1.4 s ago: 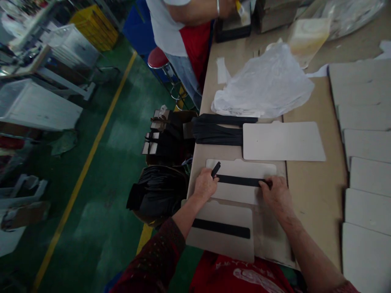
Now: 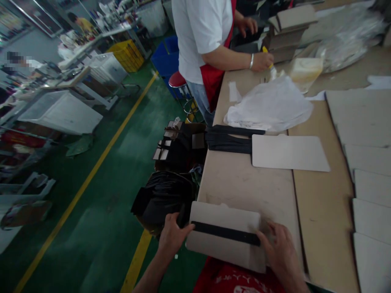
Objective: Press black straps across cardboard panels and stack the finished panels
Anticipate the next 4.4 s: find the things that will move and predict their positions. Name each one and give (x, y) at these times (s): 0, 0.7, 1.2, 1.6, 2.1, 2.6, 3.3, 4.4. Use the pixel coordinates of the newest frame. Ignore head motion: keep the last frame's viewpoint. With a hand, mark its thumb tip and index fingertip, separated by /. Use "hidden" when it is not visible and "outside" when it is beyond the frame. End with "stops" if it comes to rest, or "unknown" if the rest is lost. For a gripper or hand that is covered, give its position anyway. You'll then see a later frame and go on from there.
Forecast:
black strap: (225, 233) (222, 240) stops
beige cardboard panel: (290, 153) (283, 151) (259, 178) (249, 182) stops
black strap: hidden hidden hidden (236, 191) hidden hidden (247, 184) (246, 181)
bunch of black straps: (181, 216) (257, 152) (232, 171) (216, 177) (218, 218) (221, 220) (214, 176) (214, 174)
left hand: (190, 221)/(183, 216) (256, 162)/(254, 150) (233, 179)/(235, 176) (218, 183)/(218, 182) (244, 216)/(243, 214) (247, 211)/(243, 213) (223, 184)/(223, 182) (222, 180)/(222, 177)
right hand: (260, 229)/(266, 224) (313, 156)/(316, 154) (284, 193)/(287, 186) (272, 197)/(277, 188) (245, 197)/(240, 187) (250, 203)/(252, 208) (279, 187)/(275, 184) (276, 186)/(274, 183)

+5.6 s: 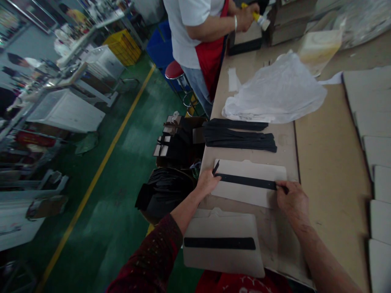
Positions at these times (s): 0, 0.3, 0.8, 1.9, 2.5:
bunch of black straps: (215, 168) (215, 167) (221, 169) (218, 168) (207, 184)
right hand: (279, 187)/(277, 184) (279, 187)/(277, 184) (277, 186)/(275, 183) (274, 185)/(280, 183) (285, 186)/(288, 187)

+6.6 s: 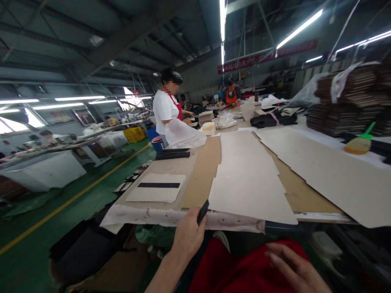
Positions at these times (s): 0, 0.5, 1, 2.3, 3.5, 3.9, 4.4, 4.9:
bunch of black straps: (202, 213) (213, 207) (218, 210) (242, 213) (241, 212) (238, 219) (207, 194) (209, 187)
black strap: hidden hidden hidden hidden (250, 214) (257, 222) (248, 199) (244, 194)
left hand: (204, 215)/(206, 208) (210, 210)/(211, 201) (234, 219)/(232, 218) (263, 225)/(260, 232) (254, 215)/(256, 235) (256, 229)/(255, 239) (219, 199)/(217, 202) (217, 191)/(214, 192)
right hand: (271, 258)/(263, 251) (307, 232)/(305, 226) (277, 227)/(275, 230) (250, 218)/(249, 221) (257, 223)/(256, 217) (267, 218)/(266, 224) (280, 199)/(277, 195) (278, 194)/(275, 194)

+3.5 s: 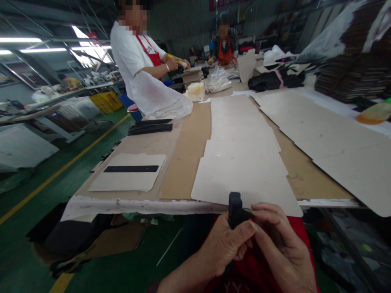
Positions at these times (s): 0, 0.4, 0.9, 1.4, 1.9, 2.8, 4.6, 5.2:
bunch of black straps: (235, 212) (229, 216) (189, 184) (193, 171) (195, 171) (194, 182) (180, 198) (179, 194)
beige cardboard panel: (244, 194) (244, 194) (244, 194) (244, 194) (244, 194) (244, 194) (244, 194) (239, 188)
black strap: (246, 215) (254, 223) (242, 190) (237, 180) (237, 179) (240, 181) (243, 180) (239, 182)
left hand: (254, 223)/(252, 239) (252, 234)/(249, 240) (205, 192)/(203, 193) (203, 176)/(200, 177) (204, 176)/(202, 176) (204, 181)/(205, 183) (203, 180)/(210, 177) (210, 194)/(214, 180)
right hand: (255, 226)/(254, 220) (270, 221)/(266, 225) (286, 190)/(280, 183) (280, 181)/(276, 179) (278, 179)/(274, 177) unknown

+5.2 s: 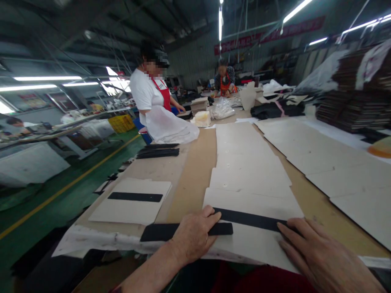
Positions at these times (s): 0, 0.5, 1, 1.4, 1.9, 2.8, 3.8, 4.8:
bunch of black straps: (183, 231) (186, 230) (107, 196) (90, 211) (204, 194) (205, 245) (215, 243) (219, 240)
beige cardboard panel: (249, 228) (248, 228) (160, 183) (137, 201) (137, 195) stops
black strap: (249, 220) (253, 216) (170, 178) (141, 194) (139, 191) stops
beige cardboard panel: (249, 195) (249, 195) (249, 195) (249, 195) (246, 191) (239, 213) stops
left hand: (217, 233)/(221, 215) (211, 237)/(216, 224) (108, 197)/(118, 189) (81, 222)/(93, 213) (197, 200)/(203, 194) (231, 283)/(233, 266) (246, 273)/(240, 262) (247, 259)/(238, 258)

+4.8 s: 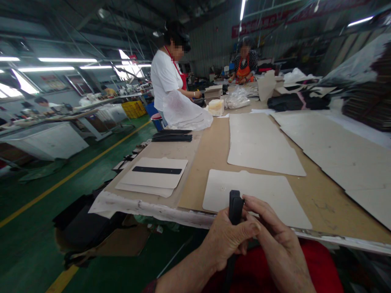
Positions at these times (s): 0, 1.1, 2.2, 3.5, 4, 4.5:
bunch of black straps: (235, 210) (202, 180) (205, 179) (206, 182) (209, 181) (210, 180)
black strap: (236, 195) (247, 191) (244, 189) (246, 190) stops
left hand: (263, 223)/(251, 227) (214, 189)/(212, 189) (214, 184)/(211, 186) (212, 187)/(212, 188) (212, 186)/(211, 187) (212, 187)/(210, 184)
right hand: (250, 217)/(243, 204) (288, 194)/(287, 194) (283, 192)/(283, 192) unknown

